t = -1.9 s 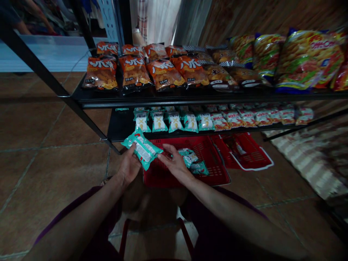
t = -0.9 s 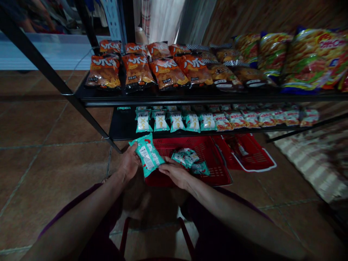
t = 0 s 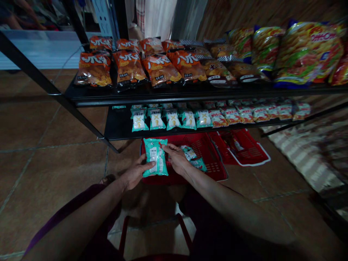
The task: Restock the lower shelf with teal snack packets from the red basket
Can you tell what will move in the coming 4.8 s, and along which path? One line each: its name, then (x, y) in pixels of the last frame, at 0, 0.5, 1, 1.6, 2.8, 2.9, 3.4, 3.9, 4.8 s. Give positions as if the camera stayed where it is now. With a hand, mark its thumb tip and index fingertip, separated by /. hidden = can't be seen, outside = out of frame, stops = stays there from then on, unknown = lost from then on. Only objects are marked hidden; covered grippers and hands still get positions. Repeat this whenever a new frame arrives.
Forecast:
teal and white snack packet: (155, 157) (152, 153) (156, 150) (155, 149) (156, 146) (152, 149) (147, 154) (146, 151) (142, 148)
left hand: (156, 162)/(155, 154) (152, 157)/(152, 152) (156, 164)/(154, 154) (154, 163)/(152, 154) (145, 149)/(144, 145) (144, 146)/(148, 146) (141, 145)/(144, 144) (138, 142)/(143, 142) (144, 154)/(139, 143)
right hand: (161, 145)/(164, 148) (157, 148)/(160, 144) (160, 146)/(164, 143) (161, 146)/(164, 143) (160, 150)/(159, 145) (159, 151)/(157, 147) (154, 154)/(153, 152) (152, 157)/(152, 154) (147, 159)/(147, 153)

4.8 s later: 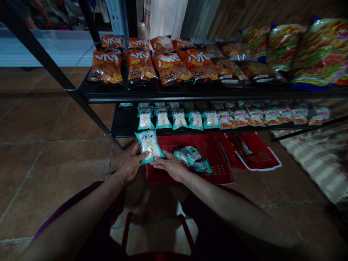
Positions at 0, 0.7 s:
teal and white snack packet: (149, 146) (141, 148)
left hand: (150, 152)/(146, 141) (142, 154)/(139, 143)
right hand: (153, 157)/(154, 152) (145, 160)/(146, 156)

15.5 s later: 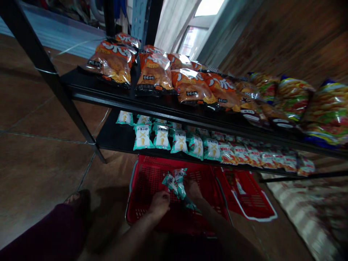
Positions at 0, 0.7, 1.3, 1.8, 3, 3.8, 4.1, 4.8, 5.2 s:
teal and white snack packet: hidden (152, 187) (164, 191) (159, 184) (155, 180) (154, 181) (149, 176) (159, 200) (157, 192)
left hand: (168, 197)/(172, 199) (157, 185)/(154, 175) (156, 189)/(154, 179) (150, 178)/(150, 174) (143, 165)/(141, 167) (150, 172)/(151, 169) (156, 187)/(152, 173) (157, 217)/(157, 190) (157, 208)/(156, 187)

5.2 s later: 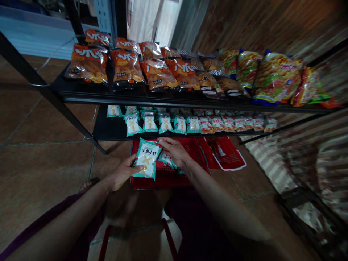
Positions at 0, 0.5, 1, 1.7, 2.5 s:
teal and white snack packet: (147, 159) (150, 154) (148, 147) (142, 145) (141, 143)
left hand: (147, 167)/(147, 157) (146, 165)/(146, 156) (144, 160)/(143, 150) (141, 157)/(140, 147) (141, 157)/(141, 147)
right hand: (159, 141)/(159, 142) (162, 140)/(163, 140) (152, 149)/(152, 149) (151, 151)/(152, 148) (150, 151)/(151, 148)

